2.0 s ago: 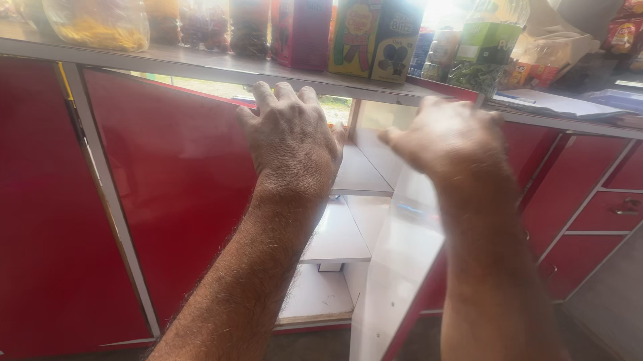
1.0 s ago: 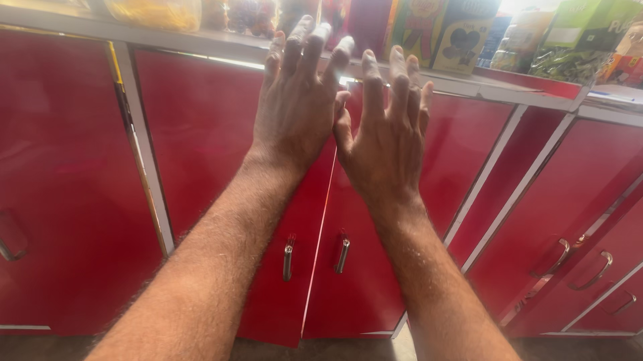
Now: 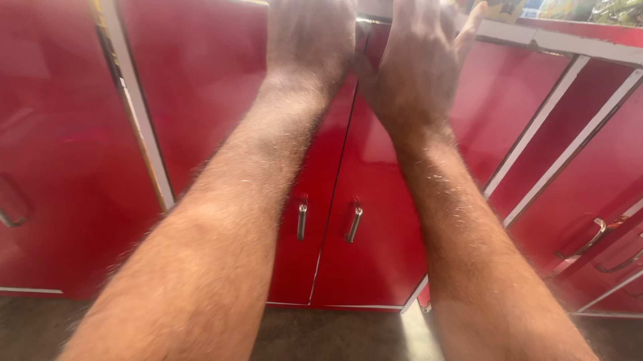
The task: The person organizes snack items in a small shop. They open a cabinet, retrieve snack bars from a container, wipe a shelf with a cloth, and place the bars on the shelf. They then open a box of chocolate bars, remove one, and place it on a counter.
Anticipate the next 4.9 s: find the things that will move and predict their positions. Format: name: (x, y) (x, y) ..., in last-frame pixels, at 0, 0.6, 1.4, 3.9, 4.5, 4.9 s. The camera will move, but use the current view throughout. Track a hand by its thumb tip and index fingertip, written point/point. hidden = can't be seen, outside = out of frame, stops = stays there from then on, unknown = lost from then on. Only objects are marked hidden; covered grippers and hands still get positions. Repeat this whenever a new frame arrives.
red cabinet door with metal handle: (241, 160) (244, 160) (241, 138) hidden hidden hidden
red cabinet door with metal handle: (422, 175) (420, 179) (428, 156) hidden hidden hidden
left hand: (338, 9)/(338, 24) (347, 10)/outside outside unknown
right hand: (352, 33)/outside (346, 22)/outside outside unknown

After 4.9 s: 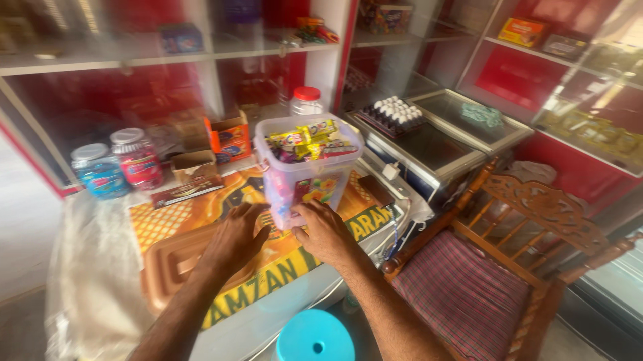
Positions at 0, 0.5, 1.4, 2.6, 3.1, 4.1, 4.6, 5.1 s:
left hand: (268, 228)/(268, 206) (280, 139)/(282, 125) (295, 161)/(290, 154) (296, 150)/(293, 151) (292, 149)/(292, 131) (310, 133)/(294, 134) (316, 159)/(296, 129) (292, 130)/(282, 123)
right hand: (296, 228)/(295, 212) (309, 159)/(307, 150) (303, 158)/(298, 144) (310, 134)/(312, 135) (316, 130)/(314, 126) (316, 133)/(326, 121) (317, 127)/(331, 121) (313, 132)/(321, 132)

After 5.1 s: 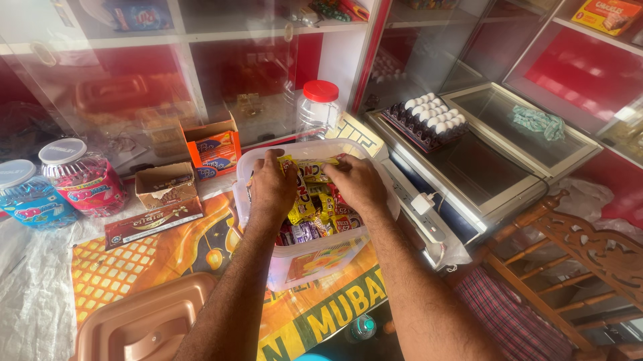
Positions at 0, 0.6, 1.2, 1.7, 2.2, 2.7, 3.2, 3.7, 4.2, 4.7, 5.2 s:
bunch of yellow snack packets: (309, 180) (302, 180) (306, 169) (305, 160) (298, 161) (301, 161) (299, 159) (304, 160) (372, 199) outside outside
left hand: (292, 166)/(278, 152) (291, 168)/(275, 154) (301, 155)/(275, 144) (304, 153)/(309, 155) (301, 151)/(282, 143) (292, 143)/(288, 144) (292, 148)/(288, 142) (293, 148)/(287, 133) (369, 184)/(346, 153) outside/(614, 333) outside
right hand: (324, 170)/(335, 165) (311, 187)/(324, 164) (297, 203)/(310, 149) (298, 187)/(320, 146) (296, 194)/(319, 155) (307, 181)/(318, 147) (304, 190)/(316, 148) (301, 192)/(335, 138) (358, 243)/(414, 183) outside unknown

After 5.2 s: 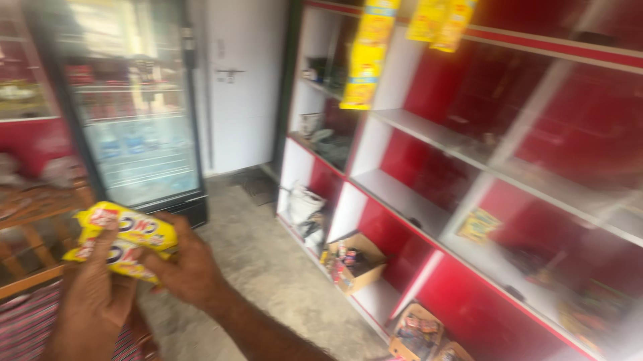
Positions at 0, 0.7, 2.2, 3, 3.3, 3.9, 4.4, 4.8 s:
bunch of yellow snack packets: (126, 241) (337, 181) (339, 121) (412, 126) (423, 129) (448, 138) (443, 130) (405, 112)
sliding glass door: (502, 155) (502, 155) (502, 155) (506, 155) (542, 169) (595, 200) (596, 225) (596, 225)
left hand: (111, 224)/(109, 218) (333, 166)/(329, 172) (334, 110)/(332, 111) (408, 112)/(405, 107) (421, 114)/(419, 109) (447, 125)/(447, 119) (440, 118)/(440, 117) (403, 110)/(397, 103)
right hand: (134, 255)/(156, 218) (345, 171)/(351, 170) (342, 108)/(348, 117) (411, 122)/(429, 126) (423, 124)/(441, 135) (445, 128)/(463, 133) (426, 133)/(452, 123) (401, 113)/(417, 108)

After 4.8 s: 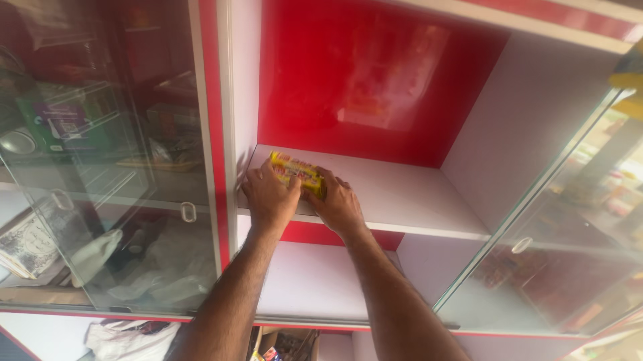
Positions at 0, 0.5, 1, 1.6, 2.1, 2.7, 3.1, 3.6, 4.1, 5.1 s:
left hand: (296, 179)/(267, 161) (343, 206)/(341, 187) (449, 318)/(446, 290) outside unknown
right hand: (299, 190)/(318, 165) (349, 204)/(359, 194) (461, 343)/(483, 313) outside unknown

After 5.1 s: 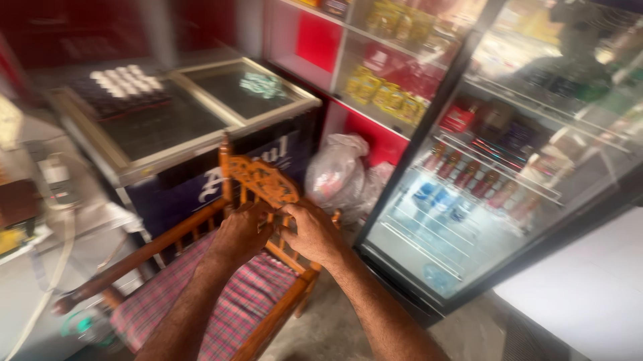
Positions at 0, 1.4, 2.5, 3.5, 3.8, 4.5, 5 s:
green striped cloth: (261, 84) (261, 84) (254, 111) outside outside hidden hidden
left hand: (272, 225)/(271, 211) (280, 113)/(273, 106) (221, 97)/(226, 108) outside outside unknown
right hand: (279, 230)/(282, 214) (279, 113)/(279, 104) (238, 83)/(246, 89) outside outside unknown

